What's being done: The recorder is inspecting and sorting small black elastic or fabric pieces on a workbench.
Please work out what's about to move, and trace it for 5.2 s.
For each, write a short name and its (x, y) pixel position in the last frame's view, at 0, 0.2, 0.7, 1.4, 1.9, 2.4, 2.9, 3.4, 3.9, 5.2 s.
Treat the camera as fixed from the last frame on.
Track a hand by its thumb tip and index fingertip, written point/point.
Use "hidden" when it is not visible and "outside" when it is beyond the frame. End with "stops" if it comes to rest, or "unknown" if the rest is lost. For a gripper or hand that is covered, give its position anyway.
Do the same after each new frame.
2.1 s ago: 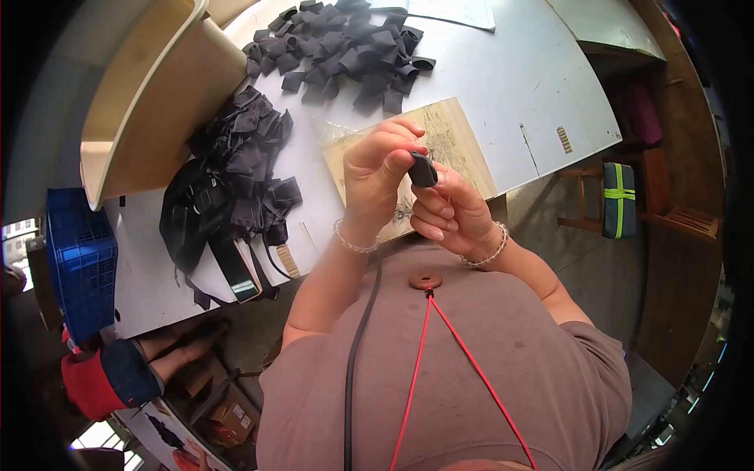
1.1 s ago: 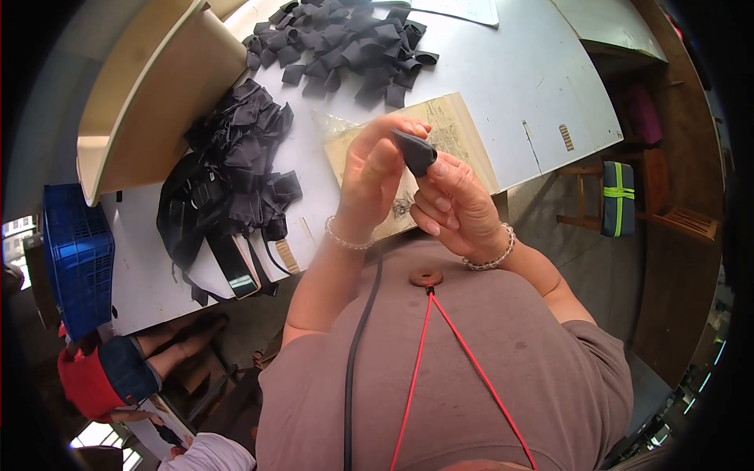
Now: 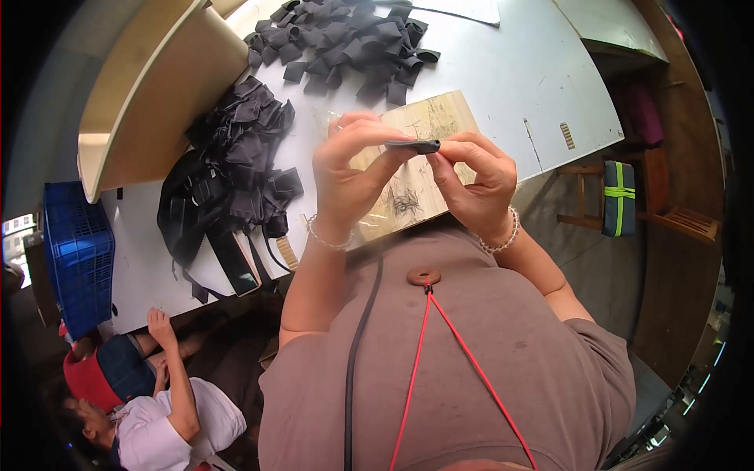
small black fabric piece: (416, 146) (414, 144) (422, 145) (418, 144) (418, 146) (410, 147) (413, 146) (408, 142) (415, 147) (436, 146)
left hand: (412, 153)/(407, 140) (413, 153)/(405, 141) (424, 154)/(422, 134) (427, 153)/(424, 133) (426, 151)/(420, 135) (415, 151)/(408, 138) (413, 153)/(407, 137) (414, 153)/(405, 135) (414, 154)/(407, 135) (432, 149)/(429, 133)
right hand: (429, 156)/(433, 141) (428, 155)/(432, 144) (429, 152)/(427, 130) (430, 152)/(437, 142) (450, 152)/(446, 149) (438, 150)/(427, 161) (436, 157)/(435, 134) (422, 154)/(433, 145) (429, 154)/(436, 138) (441, 153)/(450, 143)

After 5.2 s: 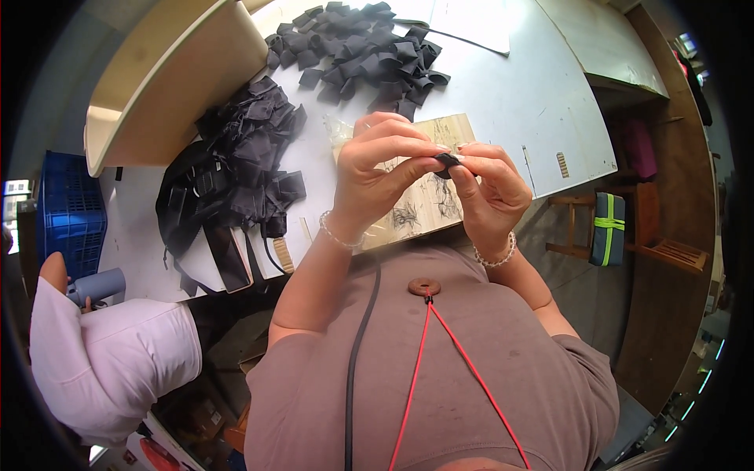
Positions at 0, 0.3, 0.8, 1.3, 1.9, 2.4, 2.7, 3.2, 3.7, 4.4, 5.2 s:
small black fabric piece: (444, 164) (441, 163) (444, 163) (442, 162) (420, 151) (421, 153) (425, 151) (437, 156) (452, 165) (475, 76) hidden
left hand: (440, 165)/(439, 150) (438, 166)/(436, 154) (444, 169)/(438, 156) (442, 166)/(438, 153) (401, 141)/(408, 132) (406, 151)/(403, 131) (436, 162)/(415, 124) (432, 161)/(423, 135) (450, 169)/(446, 153) (413, 126)/(397, 111) (291, 174)/(287, 167)
right hand: (447, 170)/(457, 162) (445, 169)/(452, 162) (448, 165)/(454, 158) (446, 166)/(450, 160) (429, 164)/(442, 153) (431, 165)/(439, 155) (434, 168)/(442, 157) (447, 165)/(459, 152) (466, 171)/(465, 159) (493, 73)/(489, 69) (494, 116)/(485, 104)

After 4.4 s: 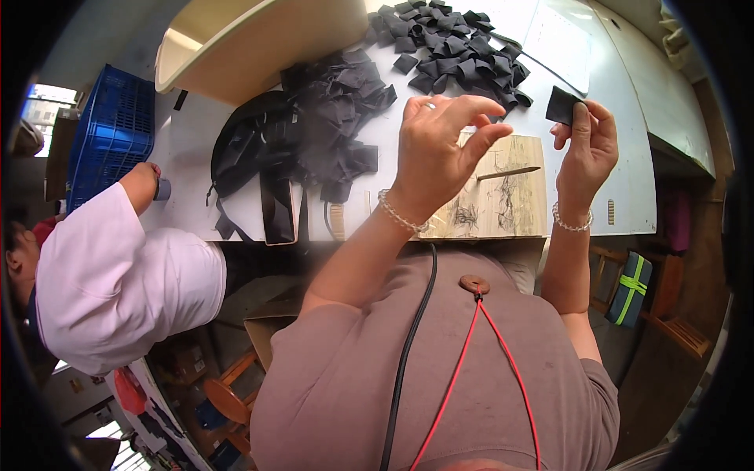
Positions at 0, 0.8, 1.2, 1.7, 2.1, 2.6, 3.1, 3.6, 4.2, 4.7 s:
small black fabric piece: hidden (365, 138) (450, 157) (466, 192) (466, 220) (478, 201) (484, 193) (481, 189) stops
left hand: (508, 134)/(496, 117) (365, 148)/(362, 140) (424, 152)/(431, 137) (446, 182)/(454, 164) (471, 216)/(473, 191) (471, 199)/(474, 182) (475, 193)/(478, 178) (469, 194)/(476, 183) (468, 198)/(467, 175) (473, 181)/(475, 169)
right hand: (580, 109)/(576, 104) (567, 147)/(561, 135) (478, 225)/(481, 213) (481, 207)/(475, 203) (472, 222)/(476, 218) (482, 206)/(483, 204) (490, 201)/(492, 200) (480, 203)/(488, 198) (480, 207)/(486, 202) (479, 209)/(491, 207)

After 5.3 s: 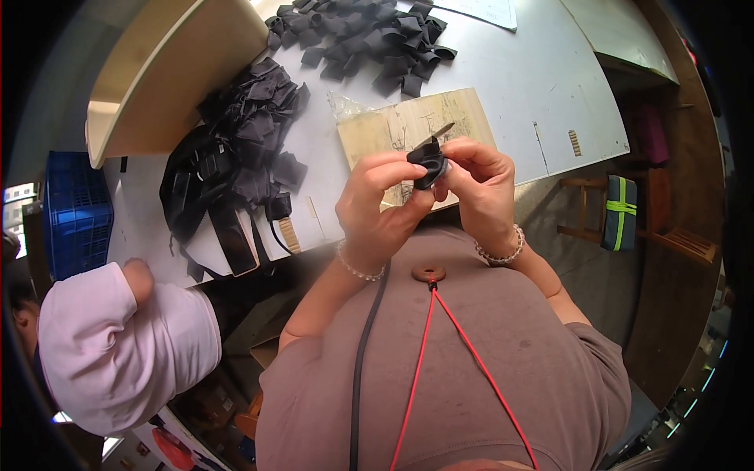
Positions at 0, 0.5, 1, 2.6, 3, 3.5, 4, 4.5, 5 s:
small black fabric piece: (428, 164) (419, 164) (434, 196) (433, 149) (463, 134) (448, 135) (454, 133) (444, 142) (455, 140)
left hand: (424, 179)/(414, 165) (417, 164)/(413, 145) (419, 199)/(440, 205) (399, 132)/(416, 152) (436, 129)/(441, 92) (431, 127)/(443, 121) (434, 121)/(437, 121) (424, 135)/(436, 143) (427, 128)/(431, 101)
right hand: (440, 165)/(436, 157) (425, 182)/(436, 174) (446, 184)/(451, 178) (469, 147)/(452, 151) (485, 135)/(475, 134) (460, 140)/(445, 142) (467, 141)/(449, 136) (454, 154)/(441, 149) (471, 147)/(460, 147)

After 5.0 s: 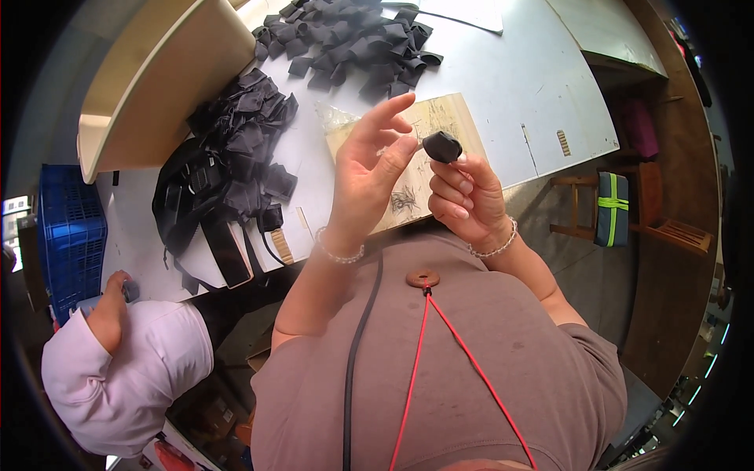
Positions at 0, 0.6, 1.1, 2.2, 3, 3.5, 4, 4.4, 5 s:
small black fabric piece: (442, 147) (424, 129) (436, 140) (429, 135) (419, 133) (418, 134) (449, 136) (450, 139) (408, 135)
left hand: (412, 137)/(417, 110) (396, 112)/(415, 107) (418, 129)/(434, 121) (426, 154)/(422, 121) (403, 137)/(411, 124) (411, 141)/(413, 129) (444, 146)/(439, 127) (439, 141)/(438, 123) (408, 129)/(409, 102)
right hand: (458, 154)/(447, 154) (444, 145)/(440, 150) (458, 135)/(449, 147) (475, 126)/(455, 147) (427, 143)/(432, 126) (430, 144)/(439, 131) (463, 137)/(465, 122) (460, 145)/(462, 130) (421, 141)/(424, 124)

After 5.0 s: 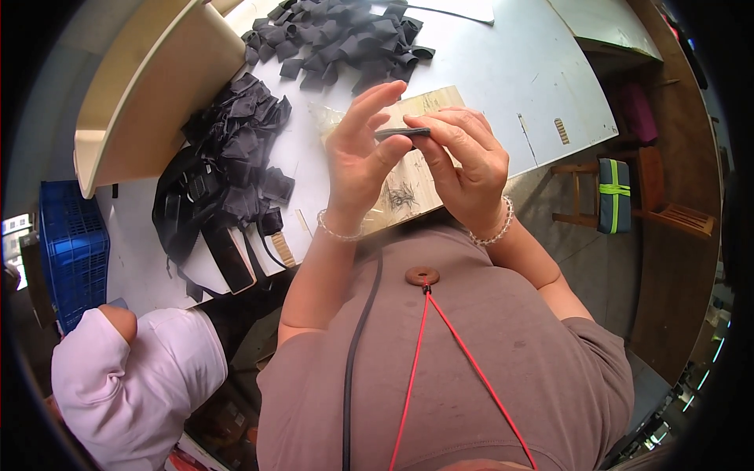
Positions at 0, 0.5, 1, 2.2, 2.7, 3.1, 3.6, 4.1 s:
small black fabric piece: (402, 132) (407, 130) (407, 128) (406, 123) (407, 122) (416, 127) (418, 124) (397, 58)
left hand: (402, 125)/(402, 98) (409, 135)/(406, 119) (407, 135)/(409, 122) (395, 128)/(407, 116) (398, 128)/(414, 118) (407, 129)/(421, 122) (406, 122)/(410, 109) (347, 87)/(333, 80)
right hand: (416, 137)/(418, 119) (428, 144)/(436, 129) (416, 136)/(428, 123) (409, 132)/(419, 122) (412, 132)/(421, 119) (418, 138)/(428, 126) (422, 130)/(435, 114) (410, 45)/(405, 48)

